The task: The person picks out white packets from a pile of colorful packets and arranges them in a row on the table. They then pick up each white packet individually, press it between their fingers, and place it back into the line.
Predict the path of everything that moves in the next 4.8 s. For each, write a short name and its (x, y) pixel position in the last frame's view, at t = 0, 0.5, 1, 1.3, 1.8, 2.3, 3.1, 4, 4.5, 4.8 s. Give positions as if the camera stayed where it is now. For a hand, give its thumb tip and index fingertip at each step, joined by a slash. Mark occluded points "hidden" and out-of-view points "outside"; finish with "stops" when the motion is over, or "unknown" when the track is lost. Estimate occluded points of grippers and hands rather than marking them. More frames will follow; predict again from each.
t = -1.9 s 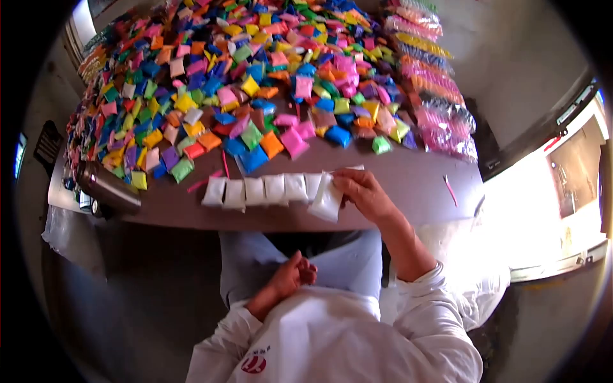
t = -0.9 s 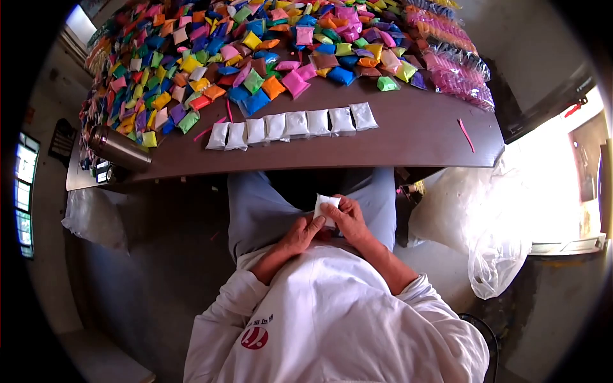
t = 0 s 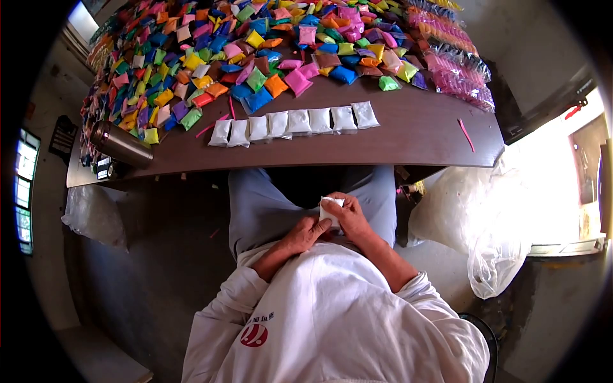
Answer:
right hand: (325, 201)/(323, 205) (330, 202)/(325, 214) (333, 201)/(327, 209) (331, 200)/(329, 201) (331, 211)/(332, 197) (342, 209)/(324, 200) (330, 208)/(325, 214) (337, 198)/(332, 207) (341, 200)/(333, 205) (343, 199)/(335, 205)

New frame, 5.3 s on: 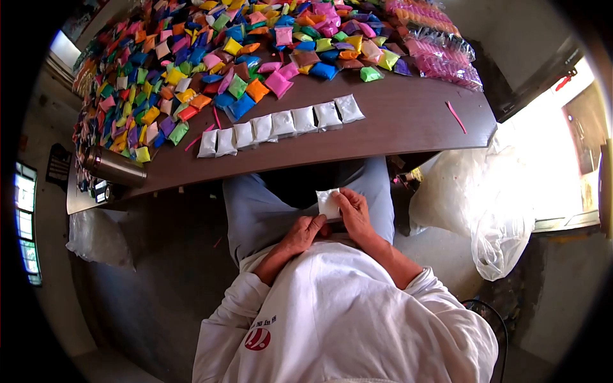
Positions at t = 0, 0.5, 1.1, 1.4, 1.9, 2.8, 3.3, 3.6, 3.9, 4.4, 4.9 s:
right hand: (336, 193)/(330, 198) (326, 199)/(325, 201) (323, 205)/(323, 204) (323, 198)/(322, 196) (324, 211)/(322, 215) (328, 200)/(322, 207) (330, 198)/(324, 204) (331, 198)/(324, 204) (334, 193)/(325, 200) (330, 198)/(324, 205) (325, 202)/(324, 204)

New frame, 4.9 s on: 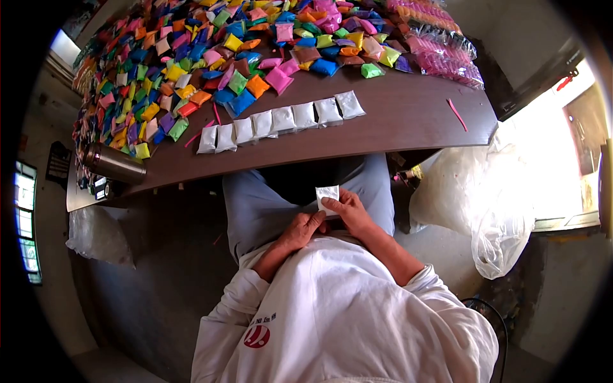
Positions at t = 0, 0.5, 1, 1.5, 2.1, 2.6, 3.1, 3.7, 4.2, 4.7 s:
white packet: (328, 200) (328, 200) (327, 201) (328, 202) (393, 100) (371, 103) (372, 103) (373, 102) (370, 106) (351, 110)
white packet: (350, 104) (350, 104) (350, 104) (350, 104) (350, 104) (350, 104) (348, 103) (331, 103) stops
left hand: (323, 212)/(322, 229) (324, 213)/(324, 230) (325, 214)/(323, 231) (324, 214)/(324, 229) (319, 209)/(318, 228) (311, 204)/(313, 223) (309, 204)/(308, 222) stops
right hand: (325, 199)/(324, 200) (326, 202)/(323, 205) (321, 198)/(322, 200) (328, 206)/(322, 206) (393, 94)/(393, 101) (370, 96)/(380, 93) (351, 102)/(350, 89) (383, 99)/(382, 94) (378, 108)/(378, 104) (355, 97)/(357, 96)

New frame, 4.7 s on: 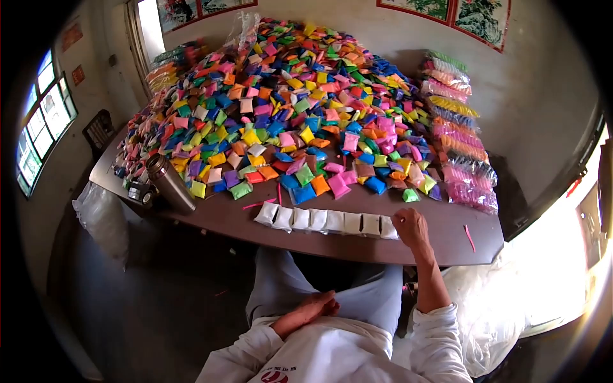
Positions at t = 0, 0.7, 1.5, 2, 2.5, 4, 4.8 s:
white packet: (389, 227) (404, 226) stops
white packet: (257, 149) (257, 149) (257, 149) (276, 167) (339, 271) (342, 295) (341, 295)
left hand: (332, 291)/(330, 304) (303, 266)/(307, 278) (303, 265)/(307, 275) (305, 264)/(308, 274) (319, 272)/(325, 289) (341, 306)/(340, 311) (344, 306)/(341, 310)
right hand: (396, 218)/(397, 217) (297, 169)/(295, 161) (264, 152)/(260, 146) (282, 171)/(280, 166) (346, 271)/(345, 261) (344, 292)/(340, 293) (346, 290)/(339, 294)

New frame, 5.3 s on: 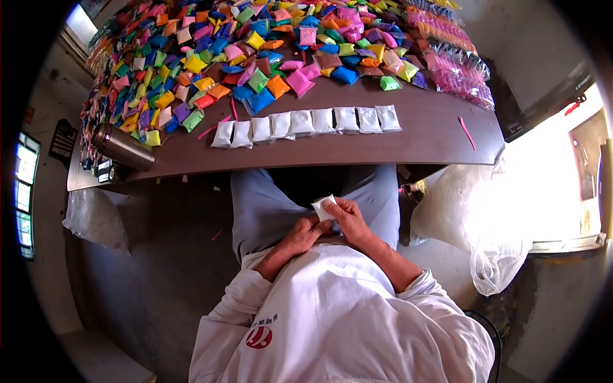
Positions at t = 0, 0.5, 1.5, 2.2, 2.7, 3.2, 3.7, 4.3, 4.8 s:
white packet: (325, 208) (327, 209) (324, 207) (323, 206) (325, 208) (326, 208) (325, 207) (350, 185) (413, 116)
right hand: (328, 202)/(319, 208) (333, 198)/(321, 206) (331, 208)/(324, 208) (327, 204)/(323, 206) (327, 204)/(322, 210) (323, 210)/(322, 212) (329, 208)/(323, 208) (354, 187)/(350, 183) (420, 113)/(425, 107)

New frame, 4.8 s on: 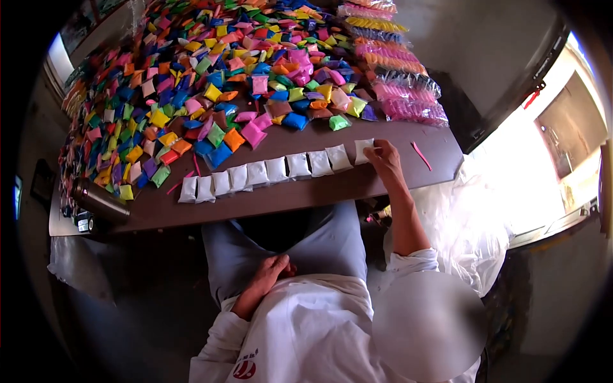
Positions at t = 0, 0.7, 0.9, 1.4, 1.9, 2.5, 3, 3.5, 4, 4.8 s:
left hand: (287, 257)/(288, 270) (282, 255)/(283, 266) (280, 254)/(283, 266) (280, 254)/(284, 265) (279, 253)/(281, 266) stops
right hand: (369, 147)/(374, 140) (364, 154)/(365, 148) (364, 154)/(364, 148) (353, 155)/(358, 152) (323, 158)/(329, 153) (273, 165)/(277, 159) (243, 173)/(246, 163) (213, 184)/(212, 171) (201, 193)/(200, 183) (230, 149)/(232, 146)

